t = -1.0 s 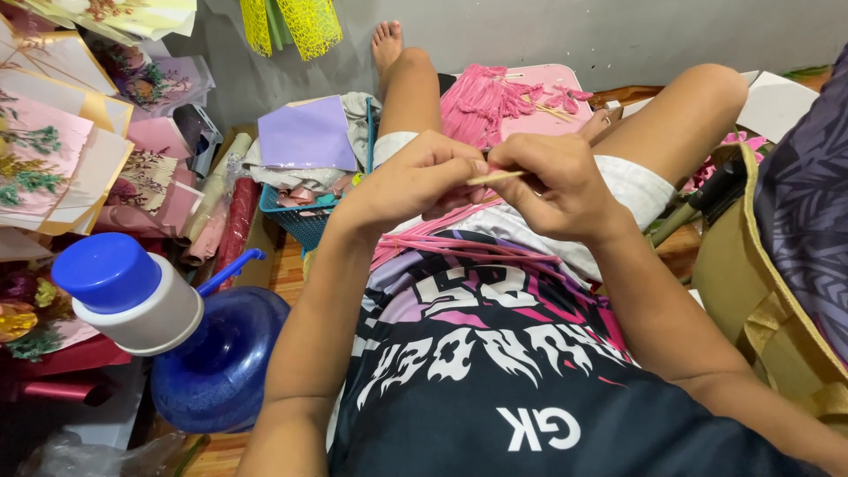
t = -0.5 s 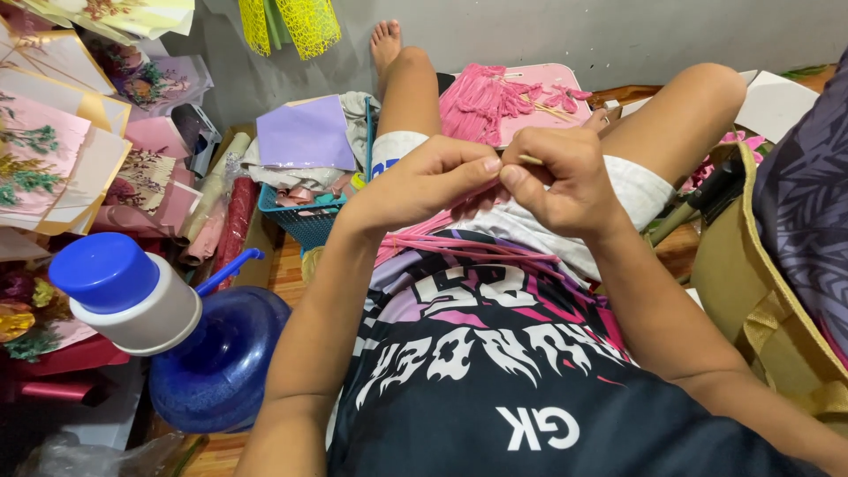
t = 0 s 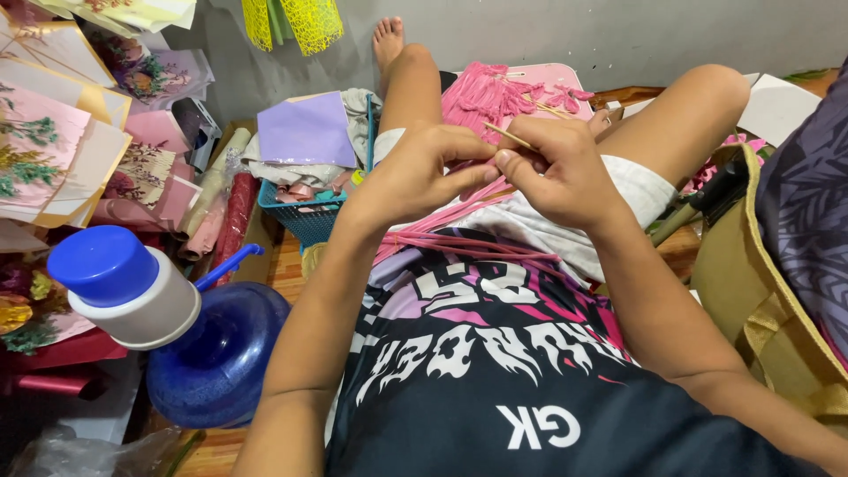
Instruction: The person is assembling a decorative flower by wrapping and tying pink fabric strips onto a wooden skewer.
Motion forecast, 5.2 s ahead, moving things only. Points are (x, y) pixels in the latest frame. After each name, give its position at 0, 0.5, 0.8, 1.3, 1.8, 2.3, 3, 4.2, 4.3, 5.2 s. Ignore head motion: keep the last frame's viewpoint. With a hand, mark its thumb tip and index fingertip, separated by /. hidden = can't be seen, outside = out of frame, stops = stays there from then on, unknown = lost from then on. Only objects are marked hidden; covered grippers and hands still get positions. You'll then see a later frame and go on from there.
wooden skewer: (517, 139) (473, 188) (456, 208) (461, 227) (502, 173) (467, 219) (491, 227) (541, 151) (537, 152) (510, 156)
looped pink strip petal: (468, 150) (455, 106) (443, 104) (449, 108) (422, 93) (436, 101) (484, 153) (412, 108) (414, 108) (480, 124)
single pink fuzzy strip: hidden hidden hidden hidden (442, 210) (427, 241) (464, 212) (462, 126) (462, 126) (467, 190)
bunch of long pink strips: (440, 236) (440, 236) (440, 236) (427, 235) (427, 220) (425, 248) (447, 249) (431, 251) stops
left hand: (493, 172)/(511, 162) (454, 92)/(467, 95) (437, 78)/(455, 90) (443, 85)/(464, 93) (410, 65)/(432, 75) (429, 73)/(447, 88) (476, 129)/(491, 135) (400, 88)/(415, 90) (404, 89)/(419, 91) (474, 124)/(488, 125)
right hand: (500, 153)/(506, 162) (475, 187)/(474, 180) (454, 228)/(447, 213) (436, 244)/(447, 239) (478, 207)/(478, 205) (448, 245)/(463, 248) (483, 240)/(476, 248) (519, 146)/(510, 145) (521, 149)/(518, 158) (485, 159)/(483, 162)

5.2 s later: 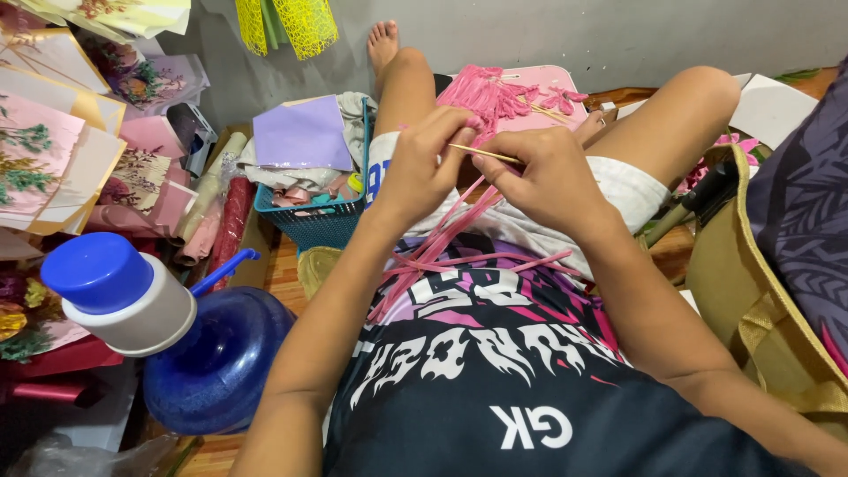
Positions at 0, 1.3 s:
wooden skewer: (506, 159) (554, 132)
looped pink strip petal: (476, 127) (493, 125)
single pink fuzzy strip: (464, 193) (533, 215)
left hand: (470, 128)/(484, 129) (493, 135)/(484, 154)
right hand: (481, 163)/(479, 165) (506, 128)/(510, 135)

